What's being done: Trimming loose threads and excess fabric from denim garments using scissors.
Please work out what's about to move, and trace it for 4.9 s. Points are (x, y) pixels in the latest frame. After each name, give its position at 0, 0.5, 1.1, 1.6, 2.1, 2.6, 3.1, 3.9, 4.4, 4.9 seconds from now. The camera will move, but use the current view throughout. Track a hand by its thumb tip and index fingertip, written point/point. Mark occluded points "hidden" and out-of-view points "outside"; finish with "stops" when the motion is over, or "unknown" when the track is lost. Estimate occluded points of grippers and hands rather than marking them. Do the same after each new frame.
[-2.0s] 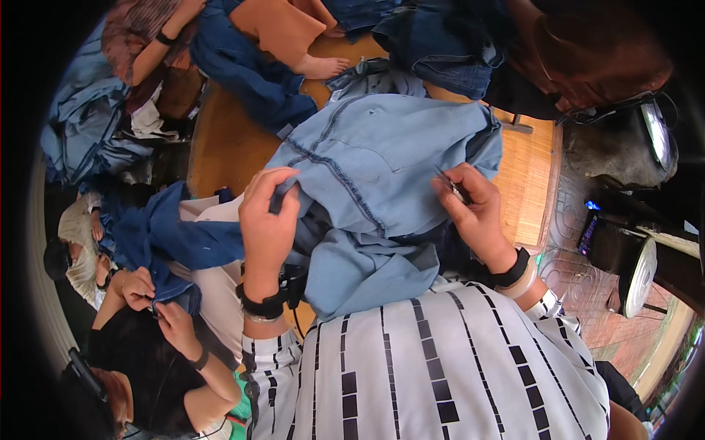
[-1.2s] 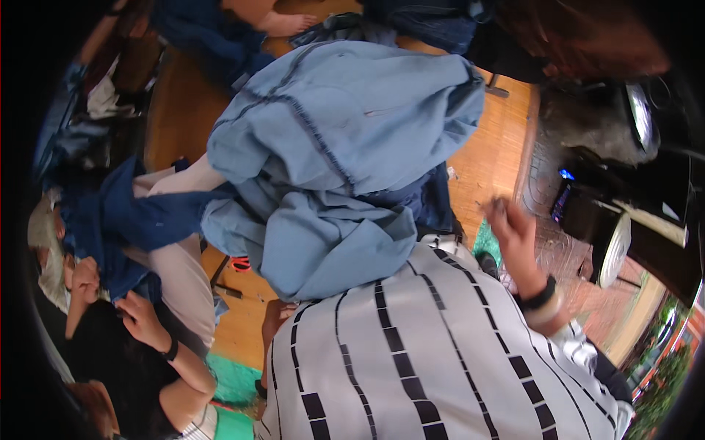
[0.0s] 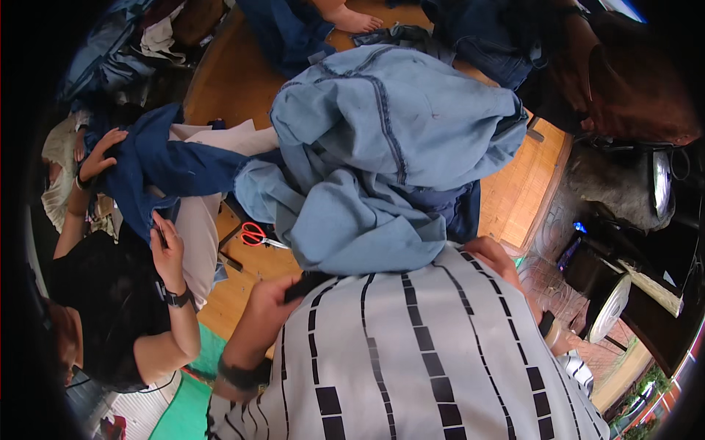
left hand: (313, 291)/(321, 280) (365, 252)/(370, 234) (407, 261)/(417, 228) (383, 234)/(405, 210) (345, 221)/(373, 194) (316, 236)/(338, 193) (333, 225)/(352, 192) (339, 211)/(330, 217) (345, 187)/(323, 205) (575, 178)/(562, 171)
right hand: (467, 268)/(465, 251) (481, 245)/(470, 238) (496, 254)/(506, 231) (445, 246)/(445, 220) (427, 196)/(400, 200) (370, 217)/(358, 224) (379, 239)/(378, 230) (356, 269)/(347, 221) (369, 253)/(368, 244) (553, 229)/(525, 234)

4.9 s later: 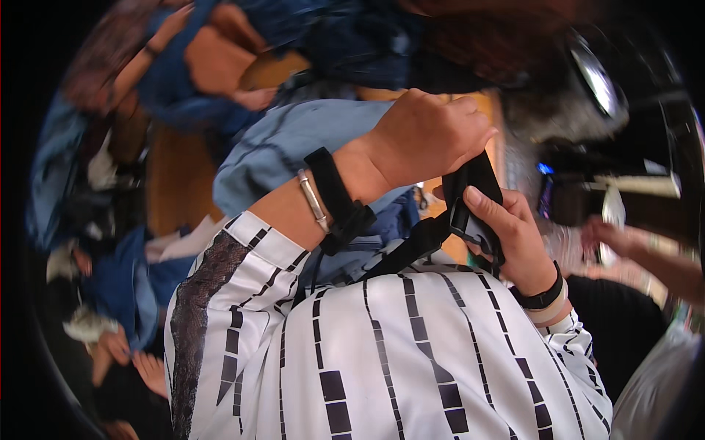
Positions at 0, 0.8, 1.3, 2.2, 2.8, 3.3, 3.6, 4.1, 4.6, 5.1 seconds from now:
left hand: (478, 139)/(462, 140) (455, 212)/(435, 200) (432, 202)/(417, 187) (376, 218)/(362, 238) (413, 185)/(395, 207) (413, 182)/(396, 203) (402, 176)/(393, 199) (382, 157)/(377, 182) (375, 155)/(368, 182) (384, 162)/(372, 190)
right hand: (468, 192)/(449, 208) (539, 268)/(519, 255) (450, 286)/(447, 272) (452, 251)/(440, 238) (451, 235)/(453, 224) (443, 234)/(438, 224) (418, 232)/(421, 234) (393, 202)/(389, 199) (414, 168)/(421, 162) (438, 173)/(420, 173)

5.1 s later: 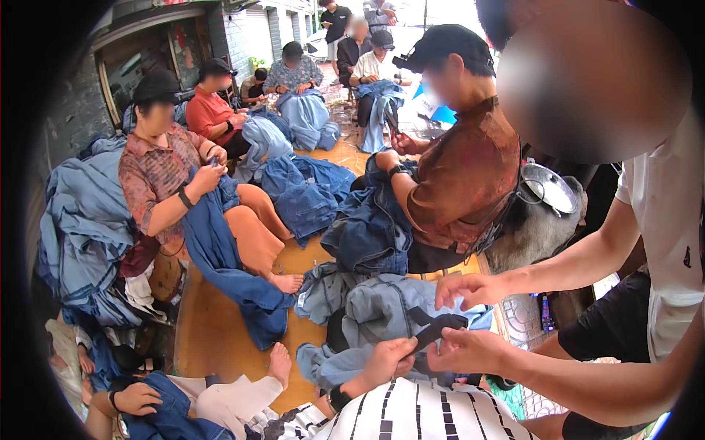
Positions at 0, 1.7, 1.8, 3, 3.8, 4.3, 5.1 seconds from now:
right hand: (451, 331)/(439, 335) (461, 303)/(442, 302) (461, 304)/(442, 303) (479, 328)/(458, 329) (475, 323)/(472, 321) (476, 326)/(473, 318) (455, 323)/(444, 311)

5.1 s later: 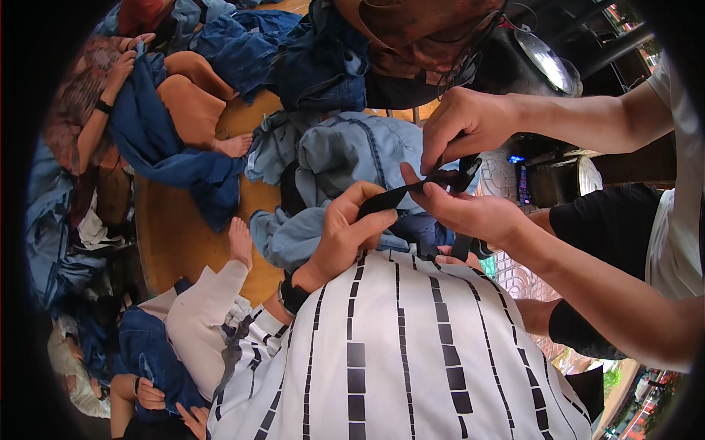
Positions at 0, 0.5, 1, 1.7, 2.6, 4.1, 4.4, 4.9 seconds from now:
right hand: (439, 179)/(427, 161) (441, 187)/(428, 165) (438, 194)/(418, 179) (443, 221)/(438, 223) (428, 223)/(414, 211) (450, 158)/(402, 159) (432, 180)/(419, 175) (451, 222)/(438, 212)

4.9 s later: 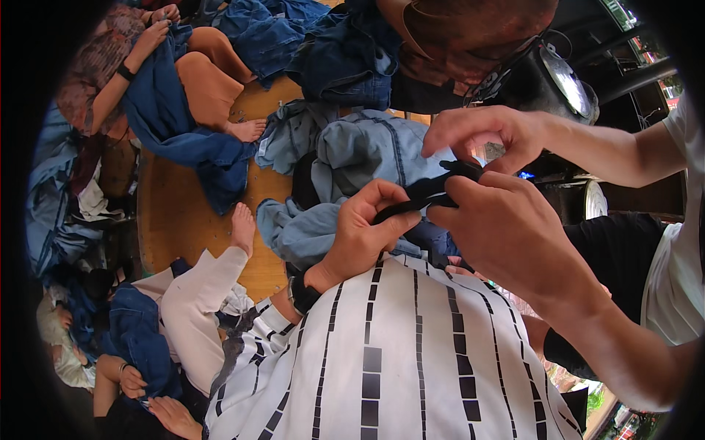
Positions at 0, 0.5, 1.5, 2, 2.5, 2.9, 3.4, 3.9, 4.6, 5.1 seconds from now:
left hand: (413, 218)/(406, 204) (408, 207)/(411, 200) (397, 193)/(408, 201) (405, 192)/(413, 205) unknown
right hand: (470, 233)/(460, 221) (440, 224)/(435, 222) (451, 185)/(446, 181) (459, 194)/(445, 183) (487, 212)/(466, 206) (457, 232)/(461, 205) (482, 199)/(467, 193) (470, 209)/(466, 206) (394, 222)/(393, 212) (368, 266)/(358, 263)

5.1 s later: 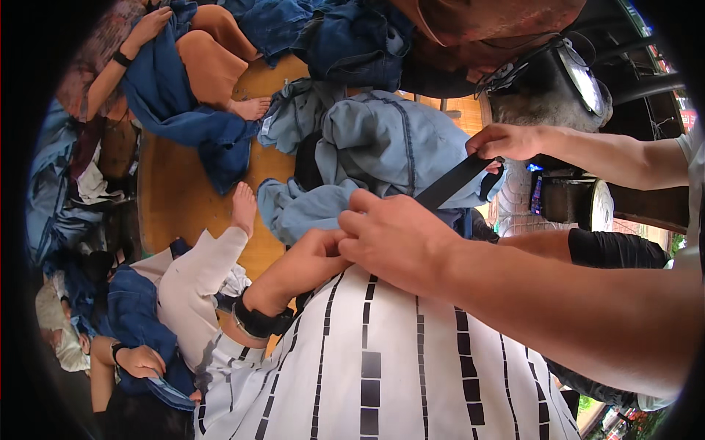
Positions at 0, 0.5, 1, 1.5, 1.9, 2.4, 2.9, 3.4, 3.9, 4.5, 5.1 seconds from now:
left hand: (360, 260)/(368, 252) (346, 246)/(353, 256) (346, 250)/(354, 253) (349, 238)/(357, 246) (343, 235)/(354, 243) (347, 237)/(356, 242) (349, 237)/(359, 241) (352, 236)/(367, 234) (354, 236)/(365, 235) (357, 223)/(370, 233) (402, 226)/(410, 214)
right hand: (371, 255)/(361, 250) (463, 220)/(447, 204) (488, 192)/(485, 177) (486, 185)/(474, 173) (465, 148)/(469, 151) (410, 199)/(411, 201) (394, 231)/(387, 225) (389, 229)/(364, 215) (392, 214)/(368, 201) (456, 232)/(455, 232) (469, 258)/(468, 258)

